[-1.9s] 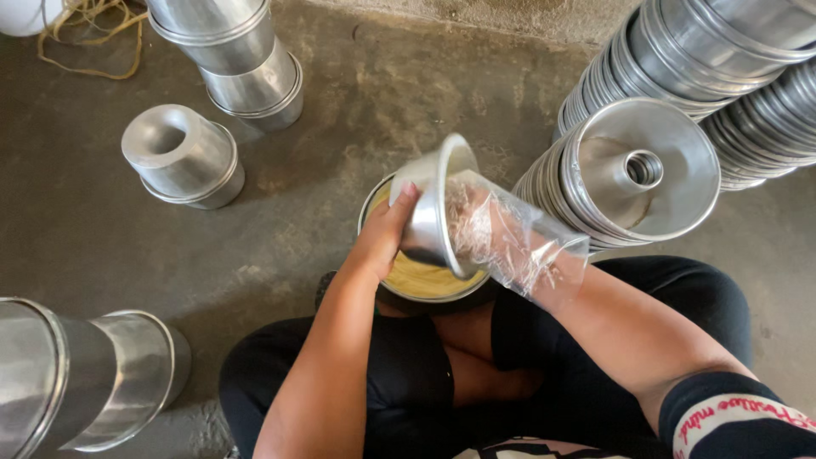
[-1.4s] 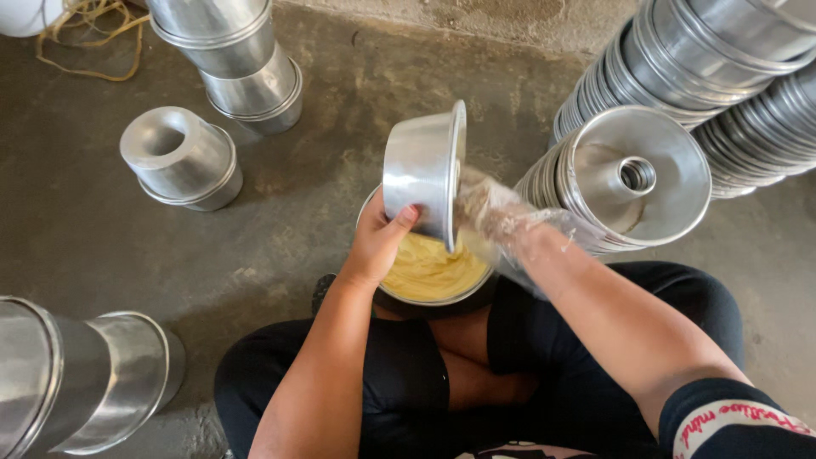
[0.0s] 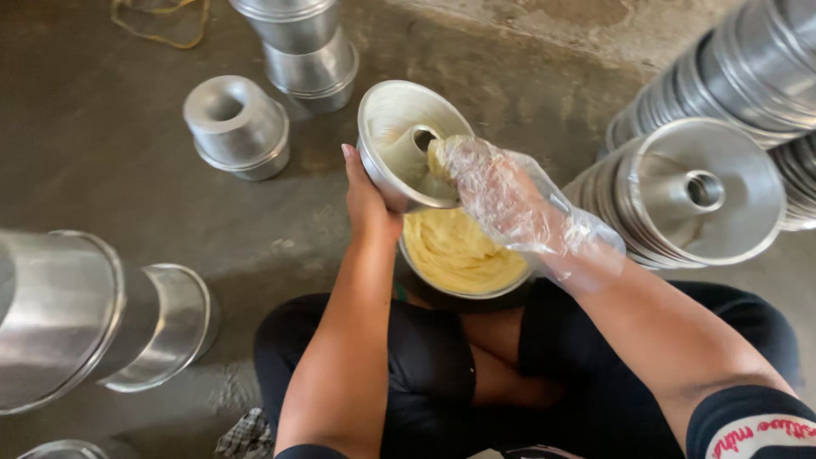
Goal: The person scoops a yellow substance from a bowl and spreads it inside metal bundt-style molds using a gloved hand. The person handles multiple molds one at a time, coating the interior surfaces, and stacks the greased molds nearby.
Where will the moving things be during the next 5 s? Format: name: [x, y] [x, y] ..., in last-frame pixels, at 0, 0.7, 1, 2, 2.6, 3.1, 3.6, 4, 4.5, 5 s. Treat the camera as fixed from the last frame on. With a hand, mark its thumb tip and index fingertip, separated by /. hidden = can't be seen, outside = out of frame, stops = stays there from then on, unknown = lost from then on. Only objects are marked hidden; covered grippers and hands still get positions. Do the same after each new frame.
metal bundt mold: [413, 147] [273, 102] [219, 67] [196, 74] [201, 85] stops
metal bundt mold: [704, 193] [704, 193] [704, 193] [704, 193] [704, 193] [674, 173] [682, 184] [704, 171] [470, 178] [395, 164]
left hand: [343, 150]/[374, 138] [243, 137]/[229, 117] [234, 150]/[205, 121] [214, 147]/[199, 131] [264, 141]/[253, 130] [456, 169]/[472, 162] [439, 165]/[456, 157] [428, 169]/[446, 163] [412, 159]/[442, 165] [339, 163]/[359, 153]
right hand: [450, 161]/[439, 159] [303, 103]/[300, 103] [244, 72]/[241, 70] [220, 74]/[209, 68] [451, 176]/[445, 162] [695, 173]/[710, 151] [691, 177]/[715, 151] [704, 170]/[739, 139] [503, 206]/[496, 191] [471, 200]/[461, 200]

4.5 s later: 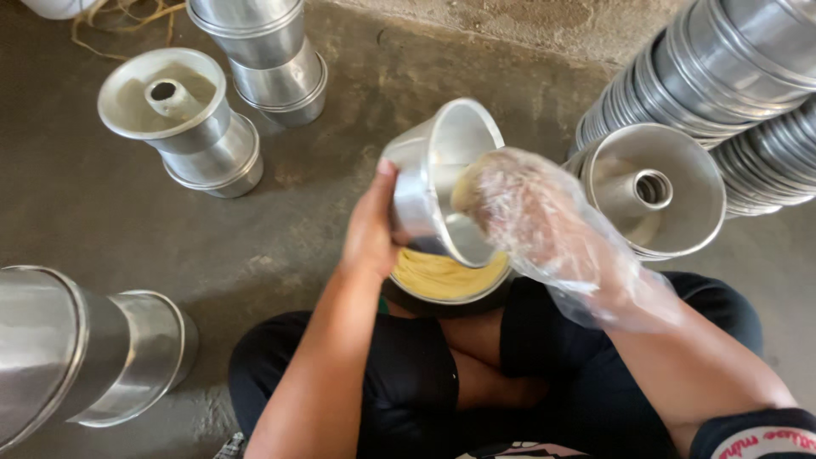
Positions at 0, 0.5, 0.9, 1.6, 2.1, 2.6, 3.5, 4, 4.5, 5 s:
metal bundt mold: [444, 182] [370, 169] [373, 154] [412, 190] [417, 203] [414, 190] [433, 174] [412, 170] [413, 195] [427, 217]
left hand: [384, 165]/[416, 170] [313, 172]/[334, 160] [312, 174]/[339, 154] [344, 189]/[372, 171] [364, 192]/[388, 191] [398, 190]/[402, 188] [401, 196]/[421, 180] [337, 190]/[391, 179] [362, 187]/[387, 188] [385, 190]/[404, 202]
right hand: [475, 209]/[468, 194] [447, 203]/[437, 203] [454, 193]/[448, 196] [446, 220]/[429, 216] [424, 250]/[402, 245] [439, 228]/[419, 219] [455, 200]/[433, 186] [450, 204]/[427, 189] [439, 228]/[423, 210] [456, 214]/[445, 188]

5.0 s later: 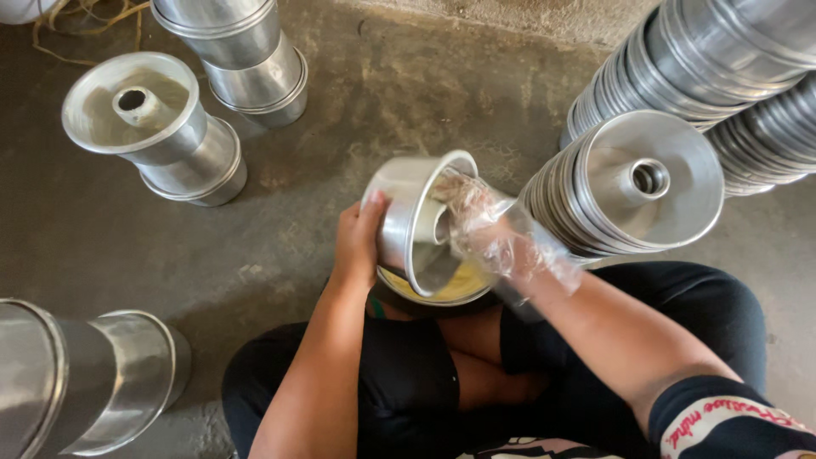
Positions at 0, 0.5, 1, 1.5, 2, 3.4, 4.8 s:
metal bundt mold: [421, 222] [427, 224] [427, 210] [433, 213] [441, 208] [434, 211] [445, 220]
left hand: [375, 194]/[396, 204] [361, 196]/[391, 194] [352, 199]/[383, 186] [357, 203]/[394, 193] [370, 210]/[404, 203] [362, 196]/[393, 198] [415, 196]/[441, 195]
right hand: [450, 215]/[437, 189] [464, 222]/[450, 210] [448, 209]/[432, 197] [440, 217]/[422, 209] [442, 216]/[422, 212] [485, 181]/[461, 183] [461, 198]/[441, 196]

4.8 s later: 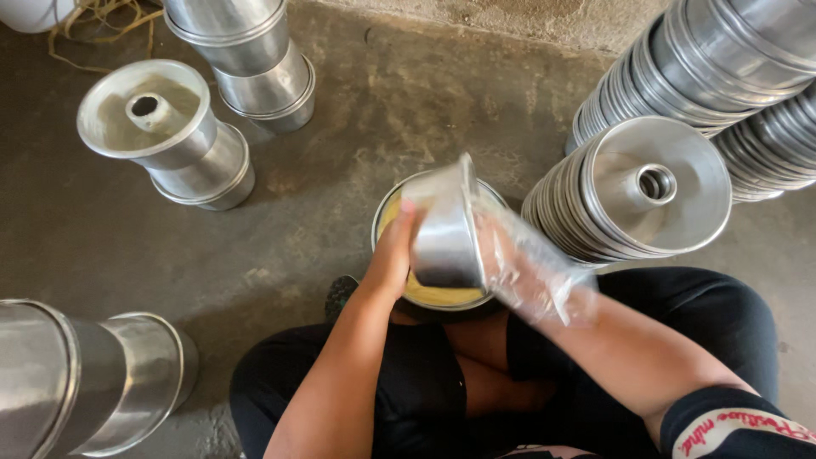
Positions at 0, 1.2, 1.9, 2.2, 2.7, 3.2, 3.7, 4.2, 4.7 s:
metal bundt mold: [445, 227] [448, 228] [423, 220] [421, 223] [402, 179] [427, 206] [433, 220] [448, 216] [454, 209]
left hand: [416, 203]/[442, 202] [414, 207]/[427, 215] [361, 185]/[395, 193] [377, 198]/[403, 205] [367, 202]/[387, 193] [395, 199]/[412, 205] [410, 206]/[428, 209] [425, 217]/[444, 210] [443, 239]/[447, 213]
right hand: [461, 204]/[442, 203] [455, 216]/[435, 206] [464, 201]/[441, 188] [452, 198]/[437, 187] [438, 233]/[433, 218] [437, 222]/[424, 184] [442, 226]/[424, 217] [467, 179]/[438, 189] [480, 146]/[443, 156]

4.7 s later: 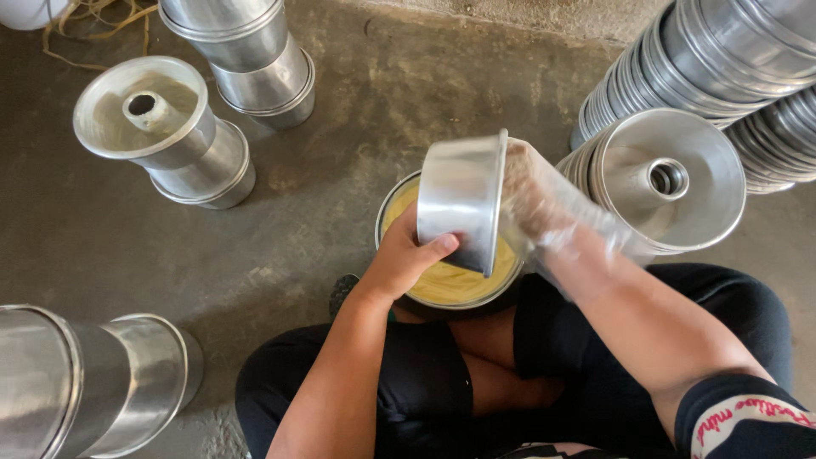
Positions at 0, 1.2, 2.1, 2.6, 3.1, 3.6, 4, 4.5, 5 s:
metal bundt mold: [462, 203] [374, 161] [103, 39] [124, 68] [127, 83] stops
metal bundt mold: [669, 180] [669, 180] [669, 180] [669, 180] [669, 180] [669, 180] [665, 181] [673, 158] [514, 204]
left hand: [450, 234]/[454, 207] [374, 190]/[372, 179] [178, 68]/[108, 24] [189, 93]/[135, 62] [282, 99]/[261, 77] [570, 155]/[561, 152] [601, 164]/[585, 143] [589, 152]/[572, 157] [465, 213]/[442, 191]
right hand: [489, 137]/[450, 149] [437, 160]/[419, 153] [250, 75]/[243, 67] [251, 81]/[243, 75] [334, 103]/[321, 94] [687, 106]/[664, 85] [731, 119]/[709, 94] [751, 103]/[729, 76] [560, 157]/[539, 138]

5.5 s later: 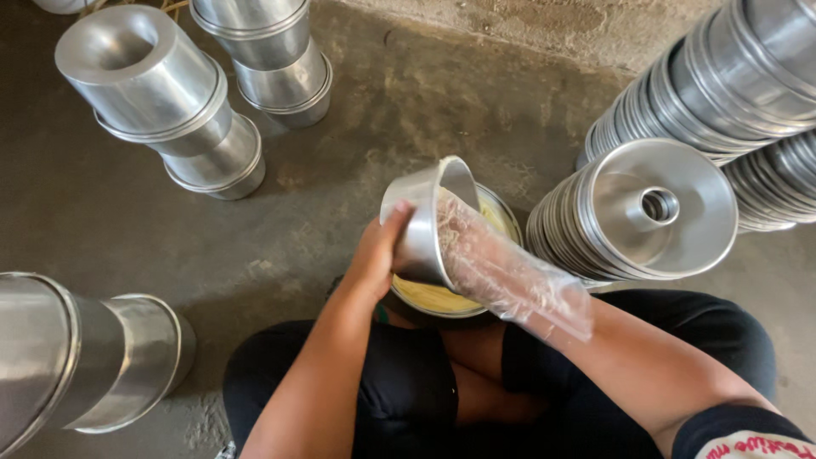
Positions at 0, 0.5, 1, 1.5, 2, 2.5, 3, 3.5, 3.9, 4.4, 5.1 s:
metal bundt mold: [430, 223] [458, 222] [482, 228] [476, 226] [452, 223] [452, 217] [465, 216] [366, 158] [386, 175] [410, 205] [417, 210]
left hand: [397, 200]/[417, 200] [453, 253]/[456, 216] [474, 296]/[464, 245] [473, 279]/[464, 244] [435, 228]/[442, 213] [403, 207]/[437, 210] [459, 257]/[447, 224] [309, 189]/[335, 161] [362, 201]/[368, 184] [382, 219]/[394, 211] [385, 217]/[398, 209]
right hand: [445, 215]/[430, 201] [478, 189]/[460, 183] [485, 184]/[466, 183] [467, 198]/[450, 196] [457, 223]/[442, 215] [460, 209]/[446, 200] [474, 174]/[461, 168] [446, 223]/[449, 205] [463, 206]/[456, 203] [424, 267]/[417, 262] [430, 259]/[421, 251]

